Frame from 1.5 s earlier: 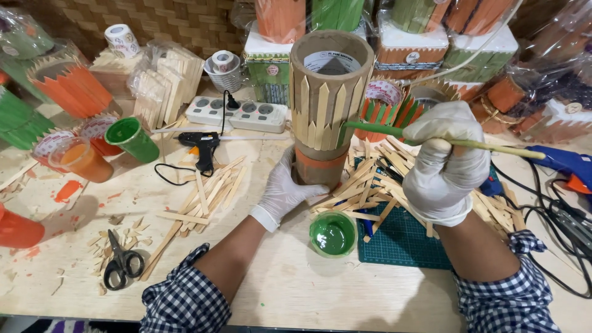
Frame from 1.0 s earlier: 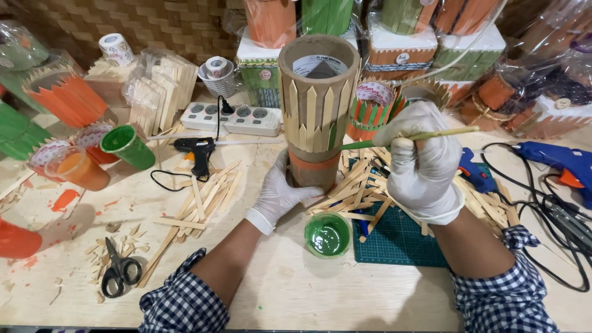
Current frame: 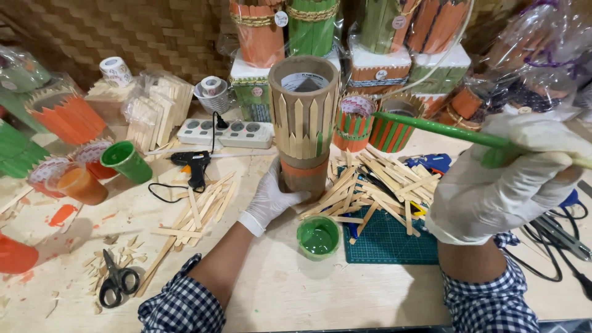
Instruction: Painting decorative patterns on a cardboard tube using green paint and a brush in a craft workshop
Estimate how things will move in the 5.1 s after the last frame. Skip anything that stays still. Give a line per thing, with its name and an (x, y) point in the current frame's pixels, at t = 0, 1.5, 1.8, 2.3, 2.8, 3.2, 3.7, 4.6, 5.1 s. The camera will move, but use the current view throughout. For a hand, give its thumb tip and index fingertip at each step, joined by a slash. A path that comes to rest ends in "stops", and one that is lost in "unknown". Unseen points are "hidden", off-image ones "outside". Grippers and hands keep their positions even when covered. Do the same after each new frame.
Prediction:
paintbrush with green-stained wooden handle: (490, 141) (319, 203) (316, 205) (340, 181) (419, 143) (413, 153) (398, 151) (389, 157) (399, 155)
left hand: (312, 193)/(292, 151) (323, 200)/(298, 155) (328, 198)/(300, 153) (323, 200)/(300, 157) (316, 197)/(294, 156) stops
right hand: (552, 162)/(558, 146) (308, 213)/(327, 215) (302, 215)/(322, 217) (325, 186)/(330, 190) (409, 135)/(412, 138) (399, 149)/(427, 152) (385, 148)/(411, 152) (375, 154)/(388, 154) (383, 152)/(410, 154)

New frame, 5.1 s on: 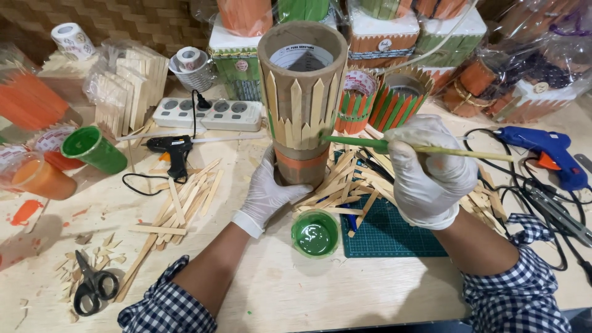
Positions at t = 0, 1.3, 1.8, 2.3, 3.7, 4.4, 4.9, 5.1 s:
paintbrush with green-stained wooden handle: (416, 148) (408, 164) (313, 210) (313, 209) (349, 175) (465, 93) (425, 106) (421, 112)
right hand: (394, 142)/(434, 150) (400, 157)/(407, 157) (307, 219)/(306, 220) (307, 216)/(306, 218) (328, 180)/(335, 187) (488, 64)/(462, 84) (412, 100)/(409, 102) (398, 106)/(400, 109)

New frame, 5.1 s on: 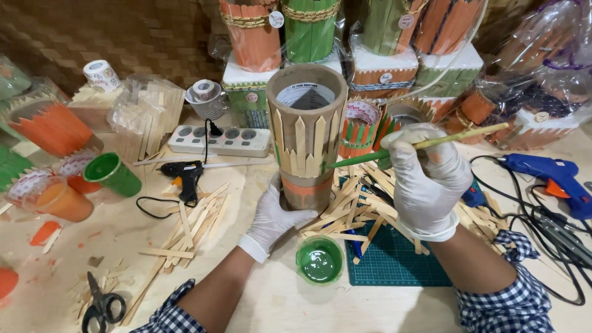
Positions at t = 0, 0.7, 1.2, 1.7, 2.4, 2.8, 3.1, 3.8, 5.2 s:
paintbrush with green-stained wooden handle: (416, 145) (420, 156) (408, 153) (393, 156) (390, 154) (391, 155) (394, 155) (400, 158) (411, 172)
right hand: (395, 139)/(396, 141) (395, 149)/(399, 151) (385, 144)/(382, 145) (374, 147)/(371, 151) (368, 146)/(366, 147) (370, 147)/(368, 149) (371, 147)/(368, 149) (381, 152)/(372, 152) (391, 165)/(383, 158)

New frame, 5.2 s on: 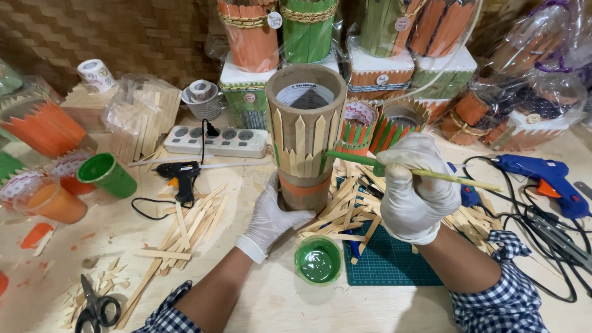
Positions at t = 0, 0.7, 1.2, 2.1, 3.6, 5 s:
paintbrush with green-stained wooden handle: (411, 170) (424, 175) (422, 175) (401, 175) (388, 174) (403, 176)
right hand: (392, 163)/(383, 156) (392, 162)/(384, 157) (396, 166)/(385, 160) (383, 170)/(368, 166) (366, 171)/(357, 166) (383, 178)/(364, 172)

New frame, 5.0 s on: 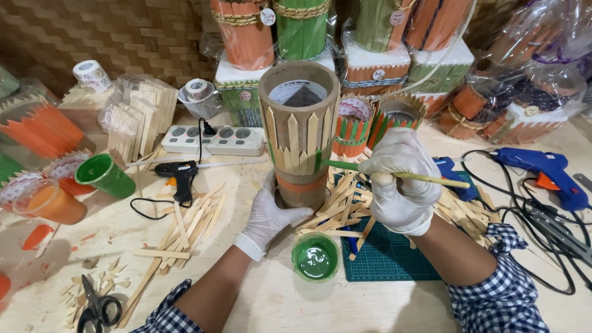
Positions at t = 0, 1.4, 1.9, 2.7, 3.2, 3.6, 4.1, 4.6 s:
paintbrush with green-stained wooden handle: (396, 173) (402, 173) (392, 168) (402, 170) (411, 173) (405, 172) (410, 172) (511, 188)
right hand: (376, 175)/(358, 169) (383, 174)/(367, 168) (372, 167)/(357, 161) (388, 168)/(370, 161) (395, 172)/(376, 168) (384, 167)/(370, 160) (402, 174)/(379, 165) (531, 192)/(499, 180)

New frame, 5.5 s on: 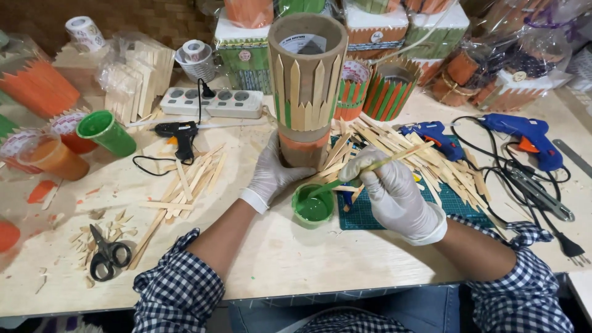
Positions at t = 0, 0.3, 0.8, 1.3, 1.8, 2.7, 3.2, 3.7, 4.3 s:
paintbrush with green-stained wooden handle: (370, 167) (347, 175) (344, 172) (344, 169) (399, 118) (442, 98) (435, 99) (428, 96) (431, 106)
right hand: (358, 172)/(342, 177) (336, 177)/(329, 182) (334, 176)/(326, 180) (335, 171)/(327, 180) (412, 99)/(396, 109) (427, 86)/(435, 88) (422, 89)/(428, 90) (414, 91)/(418, 89) (419, 103)/(432, 97)

